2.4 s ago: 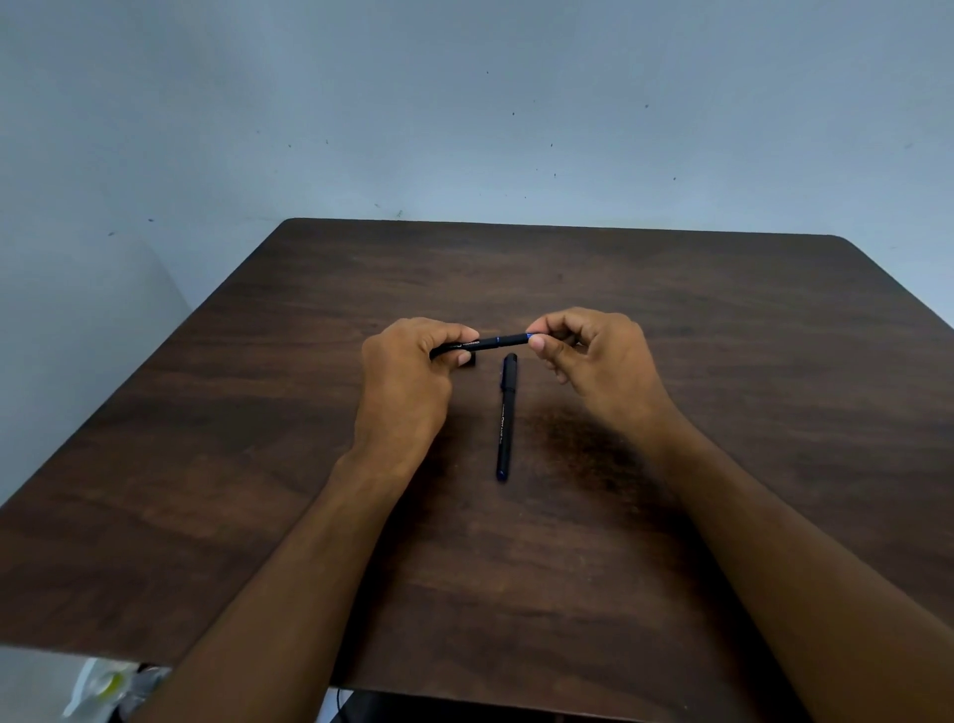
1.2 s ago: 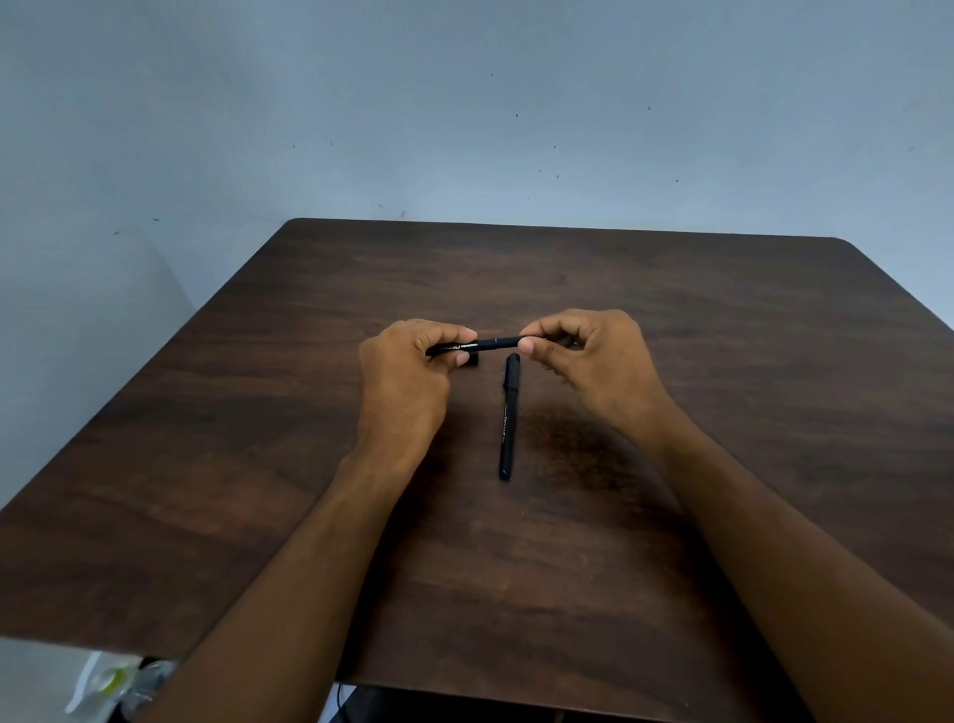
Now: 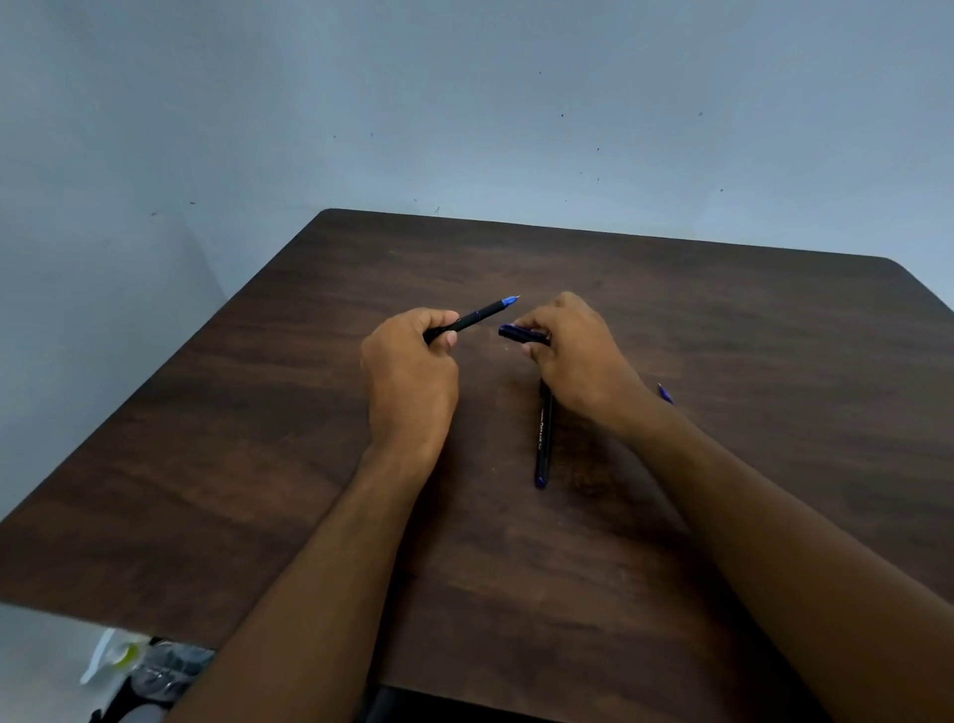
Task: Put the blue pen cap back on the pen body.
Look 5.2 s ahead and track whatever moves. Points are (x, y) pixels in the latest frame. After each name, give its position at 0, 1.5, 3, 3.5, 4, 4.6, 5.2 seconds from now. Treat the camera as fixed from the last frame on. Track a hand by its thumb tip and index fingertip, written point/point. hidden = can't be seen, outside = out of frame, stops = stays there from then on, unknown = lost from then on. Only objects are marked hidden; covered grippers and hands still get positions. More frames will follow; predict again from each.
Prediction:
black pen with blue tip: (465, 321) (521, 341) (519, 344) (519, 344) (520, 342) (512, 313) (520, 320)
dark pen cap with blue clip: (523, 334) (620, 321) (579, 333) (575, 336) (577, 332) (569, 311) (590, 308)
left hand: (444, 330)/(445, 306) (498, 349)/(506, 323) (516, 351)/(516, 323) (514, 348)/(516, 324) (515, 348)/(516, 322) (499, 319)/(493, 289) (524, 330)/(510, 294)
right hand: (526, 339)/(515, 325) (618, 335)/(625, 311) (602, 334)/(598, 327) (596, 337)/(595, 332) (596, 333)/(596, 325) (594, 318)/(590, 306) (620, 308)/(614, 300)

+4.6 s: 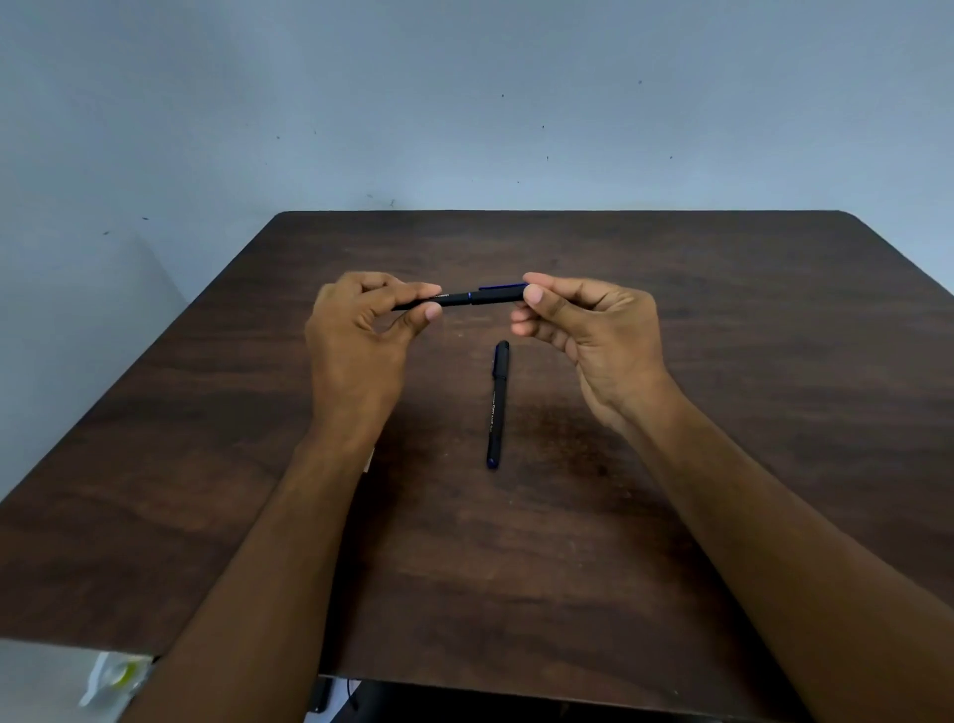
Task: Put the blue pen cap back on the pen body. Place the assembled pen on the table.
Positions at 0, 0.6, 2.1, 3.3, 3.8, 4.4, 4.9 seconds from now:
black pen with blue tip: (450, 300) (458, 305) (444, 287) (321, 317) (263, 381) (275, 374) (271, 365)
dark pen cap with blue clip: (501, 292) (522, 287) (502, 250) (357, 274) (283, 354) (297, 338) (295, 330)
left hand: (437, 307)/(429, 277) (461, 316)/(444, 280) (445, 297)/(427, 276) (329, 316)/(308, 303) (275, 366)/(260, 369) (287, 360)/(271, 357) (284, 353)/(264, 347)
right hand: (531, 297)/(528, 285) (556, 285)/(551, 277) (600, 258)/(592, 252) (532, 312)/(528, 306) (506, 339)/(502, 329) (509, 335)/(506, 326) (516, 331)/(512, 322)

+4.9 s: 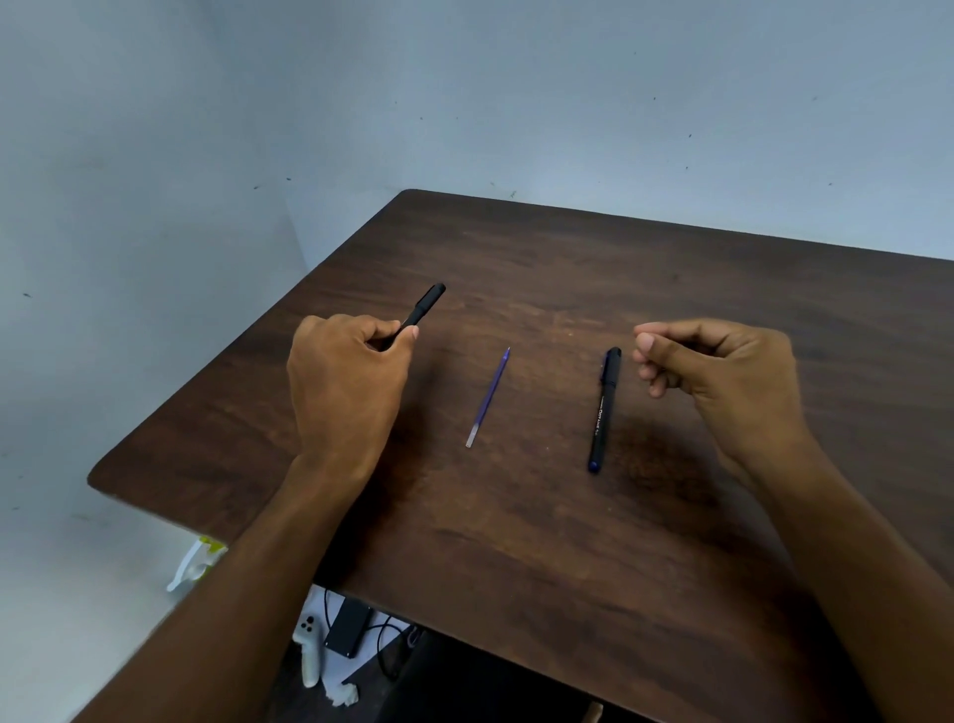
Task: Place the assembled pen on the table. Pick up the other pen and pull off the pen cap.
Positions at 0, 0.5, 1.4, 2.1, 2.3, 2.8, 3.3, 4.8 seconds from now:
black pen with blue tip: (401, 328) (399, 336) (408, 354) (408, 365) (407, 365) (445, 335) (417, 355) hidden
dark pen cap with blue clip: (428, 300) (424, 311) (434, 330) (435, 330) (436, 330) (469, 293) (444, 330) (440, 327)
left hand: (416, 319)/(397, 310) (404, 328)/(391, 323) (423, 345)/(411, 339) (437, 356)/(403, 339) (429, 354)/(407, 340) (459, 328)/(445, 325) (434, 346)/(416, 337) (519, 348)/(513, 351)
right hand: (645, 338)/(640, 329) (644, 339)/(642, 330) (641, 343)/(639, 335) (637, 344)/(634, 337) (635, 346)/(633, 338) (627, 347)/(625, 341) (630, 348)/(626, 344) (606, 384)/(641, 421)

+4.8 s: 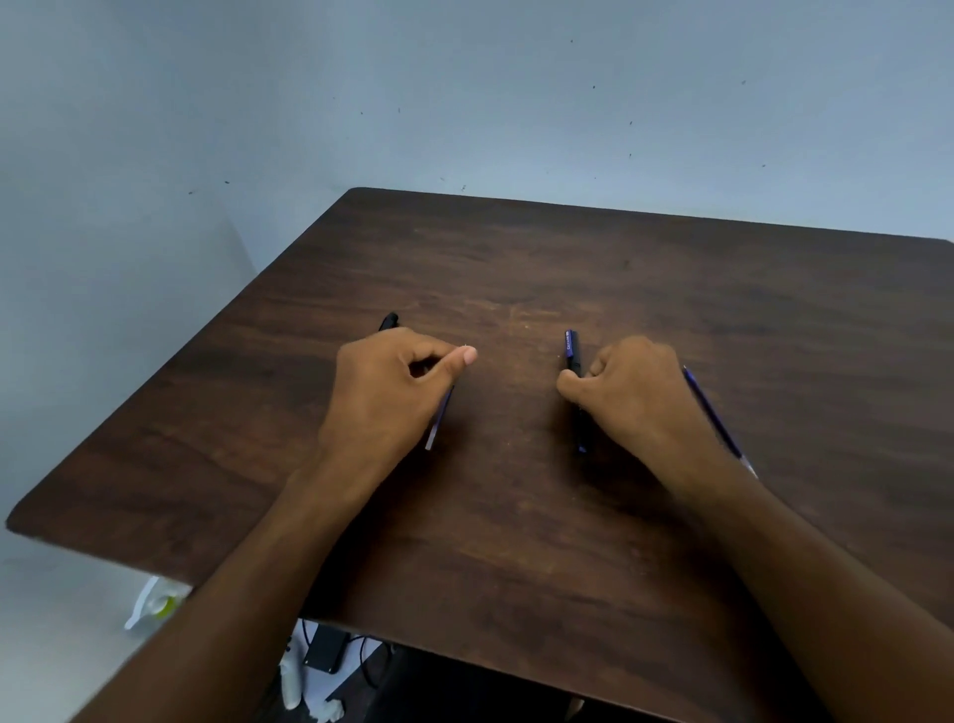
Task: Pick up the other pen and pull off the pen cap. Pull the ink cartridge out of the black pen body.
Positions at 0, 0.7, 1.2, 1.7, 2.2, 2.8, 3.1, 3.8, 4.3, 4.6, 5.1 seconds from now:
black pen barrel: (578, 414) (643, 351) (637, 359) (635, 359) (634, 361) (653, 356) (677, 343) (662, 356) (644, 359) (638, 359) (647, 339)
dark pen cap with blue clip: (571, 350) (573, 335) (563, 341) (559, 341) (557, 343) (559, 330) (556, 341) (572, 370) stops
black and blue pen tip section: hidden hidden hidden hidden hidden (591, 346) (615, 330) (600, 345) (580, 354) (574, 355) (561, 333)
left hand: (471, 345)/(467, 348) (583, 340)/(590, 318) (584, 355)/(588, 326) (579, 354)/(583, 328) (575, 358)/(582, 328) (561, 340)/(574, 322) (552, 349)/(565, 334) (576, 366)/(574, 313) (586, 357)/(585, 345) (583, 353)/(583, 348) (568, 341)/(571, 305)
right hand: (563, 374)/(598, 408) (590, 347)/(580, 340) (581, 351)/(582, 359) (579, 352)/(573, 351) (576, 357)/(571, 345) (615, 346)/(596, 352) (642, 332)/(625, 341) (625, 351)/(617, 374) (604, 354)/(609, 379) (596, 362)/(585, 361) (619, 327)/(635, 365)

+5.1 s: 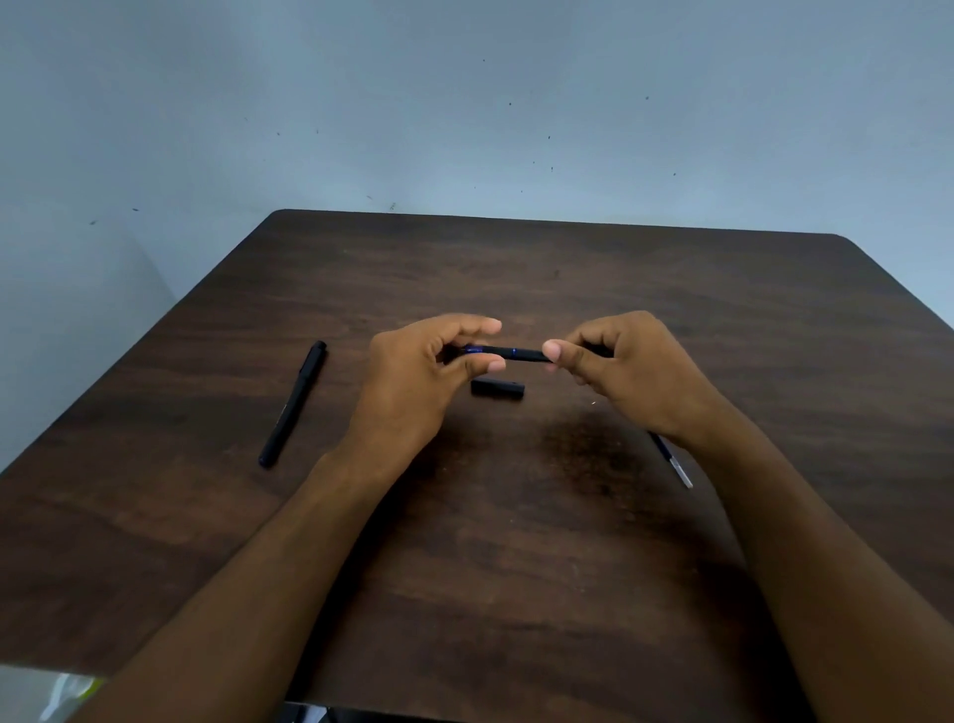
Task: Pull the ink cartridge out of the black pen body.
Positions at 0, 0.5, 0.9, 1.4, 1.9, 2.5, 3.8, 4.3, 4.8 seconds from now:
black pen barrel: (569, 353) (576, 350) (576, 350) (574, 350) (574, 350) (577, 352) (583, 360) (577, 374) (578, 378)
black and blue pen tip section: (489, 352) (491, 350) (492, 348) (490, 348) (490, 347) (464, 337) (429, 306) (481, 367) (509, 402)
blue ink cartridge: hidden hidden hidden hidden hidden (510, 344) (521, 349) (533, 335) (534, 339)
left hand: (496, 359)/(497, 323) (498, 352)/(495, 326) (496, 339)/(494, 335) (495, 337)/(489, 333) (498, 344)/(493, 335) (447, 299)/(454, 357) (427, 289)/(435, 309) (491, 348)/(489, 349) (533, 415)/(509, 356)
right hand: (545, 342)/(563, 378) (549, 340)/(556, 366) (550, 339)/(560, 367) (548, 338)/(558, 365) (548, 335)/(558, 364) (553, 338)/(563, 364) (535, 352)/(529, 361) (548, 335)/(544, 356) (547, 338)/(549, 366)

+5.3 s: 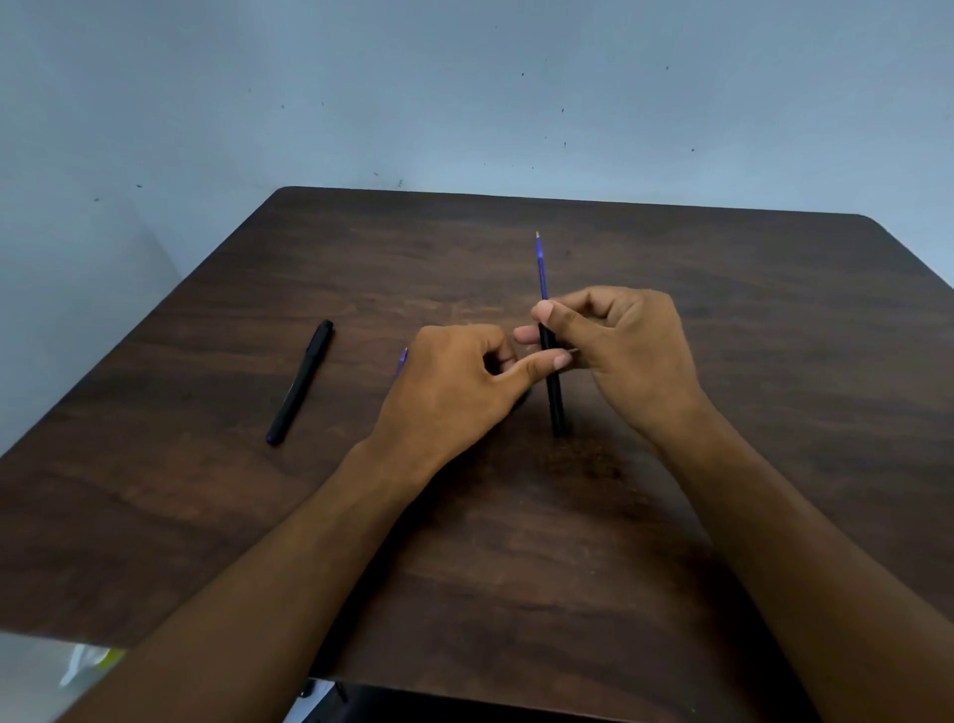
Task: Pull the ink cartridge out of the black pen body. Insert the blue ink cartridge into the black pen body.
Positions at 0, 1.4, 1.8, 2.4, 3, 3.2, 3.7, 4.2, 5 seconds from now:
black pen barrel: (553, 380) (384, 327) (372, 334) (405, 337) (514, 365) (528, 359) (525, 365) (529, 361) (523, 351)
blue ink cartridge: (544, 298) (437, 382) (407, 404) (402, 413) hidden hidden hidden hidden hidden
blue ink cartridge: (665, 423) (665, 423) (665, 423) (665, 423) (665, 423) (665, 423) (670, 412) (666, 410) (689, 284)
left hand: (561, 351)/(509, 381) (398, 305)/(400, 333) (388, 315)/(385, 343) (420, 329)/(421, 350) (538, 367)/(528, 374) (552, 358)/(538, 368) (551, 370)/(551, 359) (554, 367)/(552, 366) (538, 354)/(546, 342)
right hand: (545, 303)/(538, 317) (422, 364)/(434, 363) (407, 384)/(417, 398) (420, 371)/(421, 381) (627, 356)/(634, 364) (634, 364)/(651, 375) (623, 379)/(662, 408) (639, 379)/(675, 391) (701, 275)/(700, 291)

